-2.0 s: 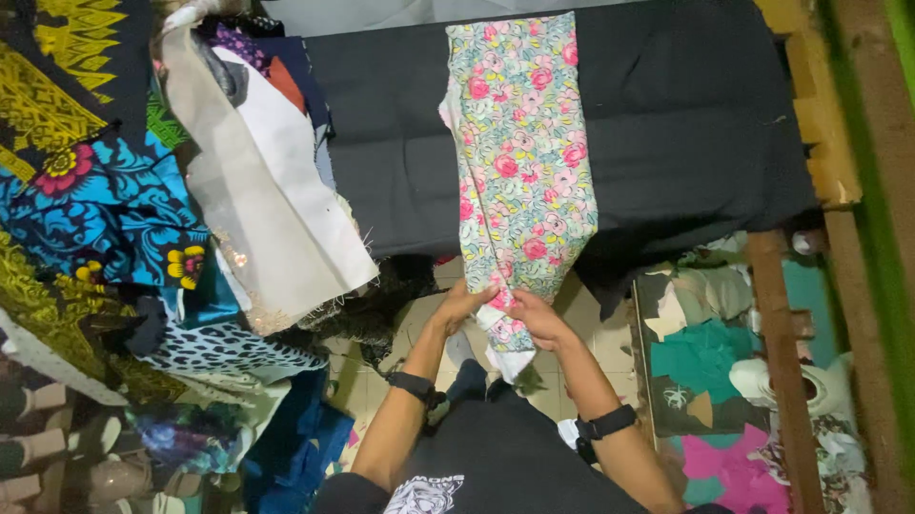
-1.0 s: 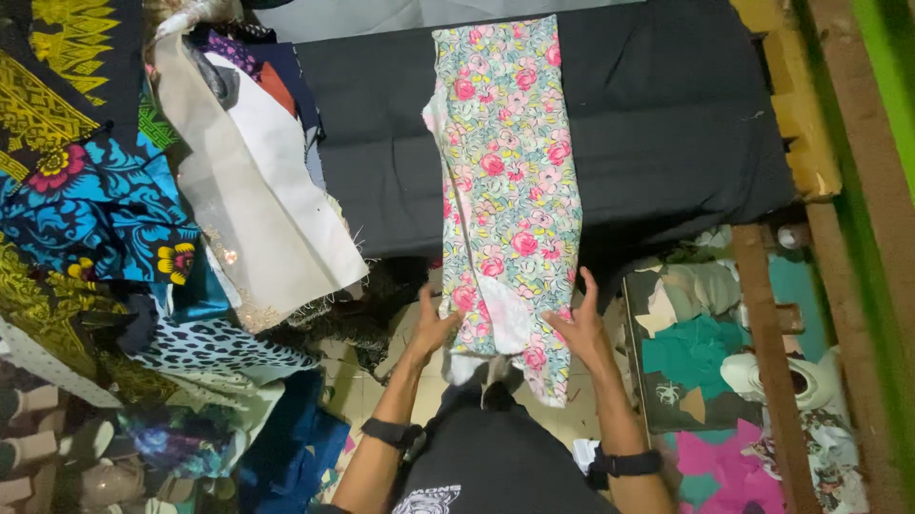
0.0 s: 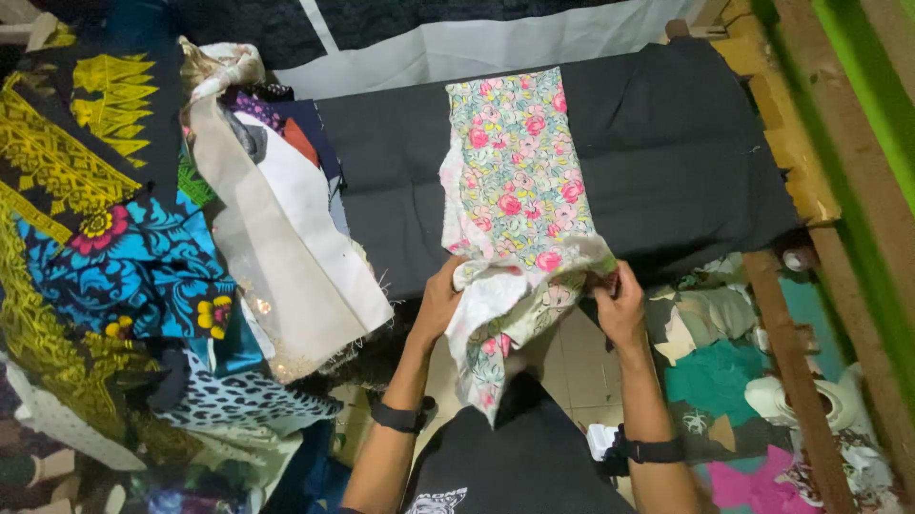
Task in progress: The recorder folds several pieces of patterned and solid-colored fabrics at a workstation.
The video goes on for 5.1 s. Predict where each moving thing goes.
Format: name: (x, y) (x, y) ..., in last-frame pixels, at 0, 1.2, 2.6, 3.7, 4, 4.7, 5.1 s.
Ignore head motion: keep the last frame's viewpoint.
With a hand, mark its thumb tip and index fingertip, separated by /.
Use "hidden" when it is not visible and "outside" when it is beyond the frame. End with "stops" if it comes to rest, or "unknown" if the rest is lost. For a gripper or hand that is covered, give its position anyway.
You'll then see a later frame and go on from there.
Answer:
pink floral fabric: (518, 228) (511, 178) stops
left hand: (480, 281)/(472, 262) (478, 215)/(452, 204) (466, 203)/(449, 198) (444, 219)/(432, 220) (473, 212)/(465, 199) (481, 177)/(477, 173) (473, 212)/(453, 203)
right hand: (597, 286)/(598, 261) (534, 233)/(548, 181) (535, 222)/(525, 193) (542, 209)/(564, 187) (513, 215)/(493, 182) (542, 181)/(549, 161) (570, 213)/(581, 192)

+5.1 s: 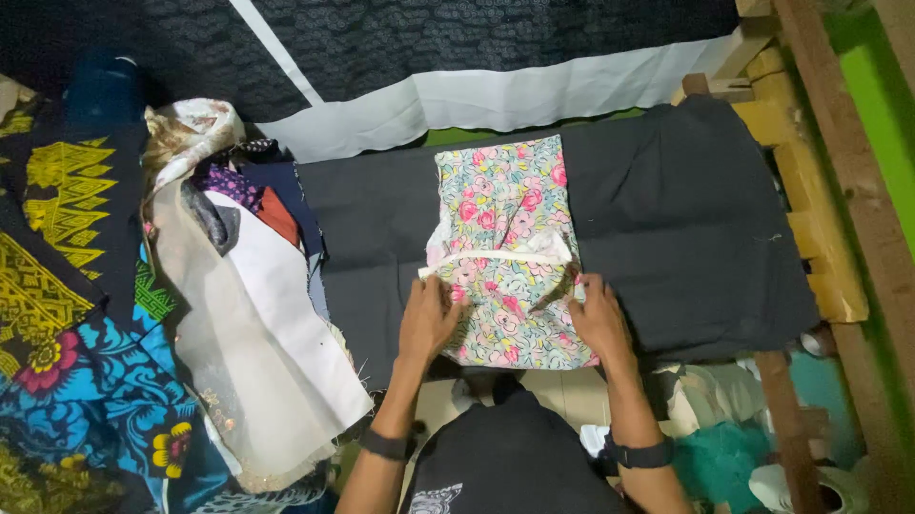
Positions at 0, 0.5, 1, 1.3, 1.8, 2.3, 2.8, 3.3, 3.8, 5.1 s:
pink floral fabric: (505, 253) (501, 259) (507, 273) (503, 320) (512, 298) (509, 278) (503, 257) (507, 246) (504, 266) (502, 309)
left hand: (465, 301)/(444, 288) (460, 359)/(461, 312) (451, 372)/(461, 338) (438, 418)/(453, 392) (447, 317)/(437, 315) (438, 297)/(430, 284) (449, 253)/(418, 236) (454, 263)/(414, 232) (448, 304)/(449, 276) (447, 322)/(439, 283)
right hand: (573, 295)/(584, 273) (542, 366)/(557, 304) (568, 411)/(569, 326) (574, 434)/(561, 388) (583, 336)/(589, 322) (576, 288)/(581, 278) (571, 229)/(584, 222) (576, 269)/(587, 236) (568, 295)/(578, 257) (562, 310)/(576, 277)

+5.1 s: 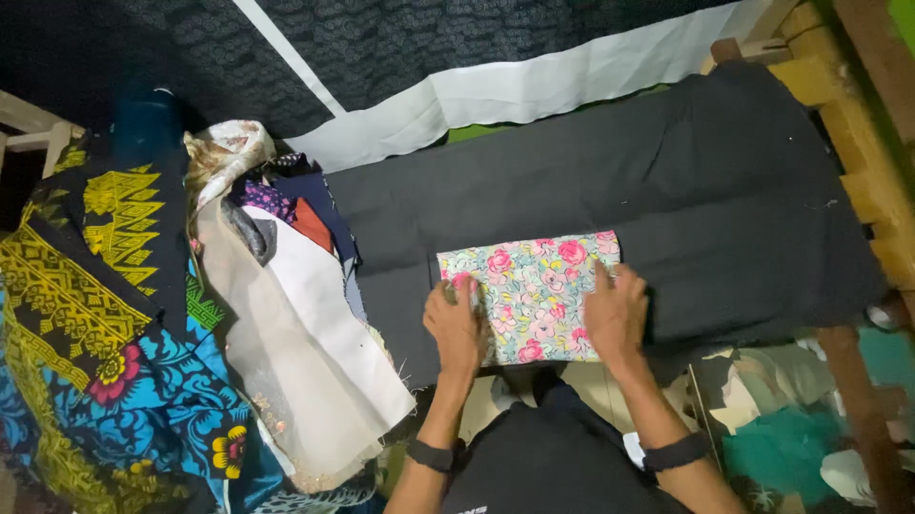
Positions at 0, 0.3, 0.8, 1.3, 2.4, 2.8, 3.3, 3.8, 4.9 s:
pink floral fabric: (530, 298) (532, 294) (532, 294) (532, 294) (532, 294) (524, 296) (535, 295) (568, 306) (537, 304)
left hand: (476, 315)/(465, 277) (521, 304)/(516, 266) (520, 290)/(472, 256) (524, 292)/(519, 252) (493, 295)/(467, 261) (522, 262)/(518, 231) (537, 270)/(527, 235) (530, 289)/(514, 261) (459, 328)/(484, 311)
right hand: (592, 295)/(603, 260) (523, 308)/(522, 275) (540, 284)/(568, 246) (526, 287)/(538, 249) (553, 316)/(576, 299) (535, 353)/(538, 367) (547, 344)/(568, 350) (607, 322)/(615, 300) (614, 330)/(579, 323)

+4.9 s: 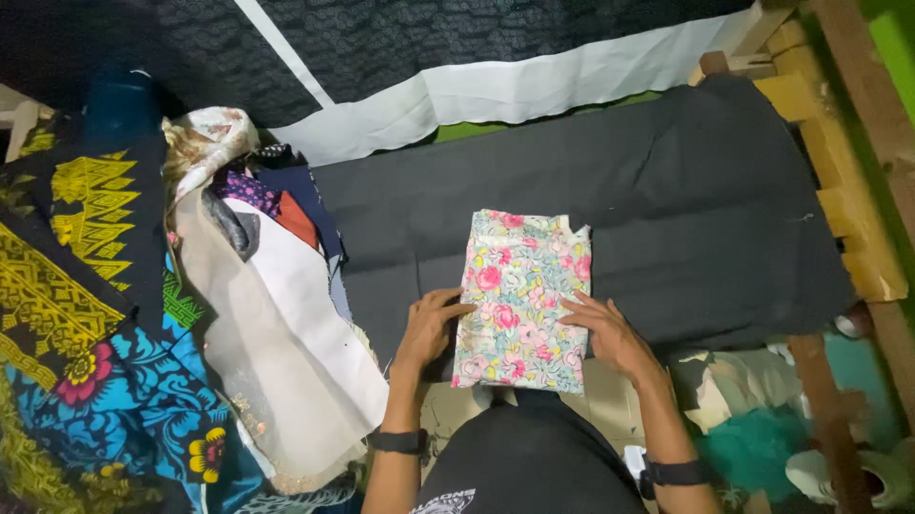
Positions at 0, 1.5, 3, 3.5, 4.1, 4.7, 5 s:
pink floral fabric: (523, 301) (521, 302) (529, 280) stops
left hand: (445, 324)/(471, 307) (472, 376)/(480, 335) (471, 267)/(471, 277) (470, 255)/(463, 269) (467, 253)/(459, 267) (515, 276)/(513, 249) (513, 277)/(497, 250)
right hand: (599, 329)/(564, 322) (579, 373)/(546, 329) (582, 270)/(592, 265) (570, 239)/(583, 242) (558, 234)/(581, 239) (530, 280)/(526, 262) (518, 288)/(511, 259)

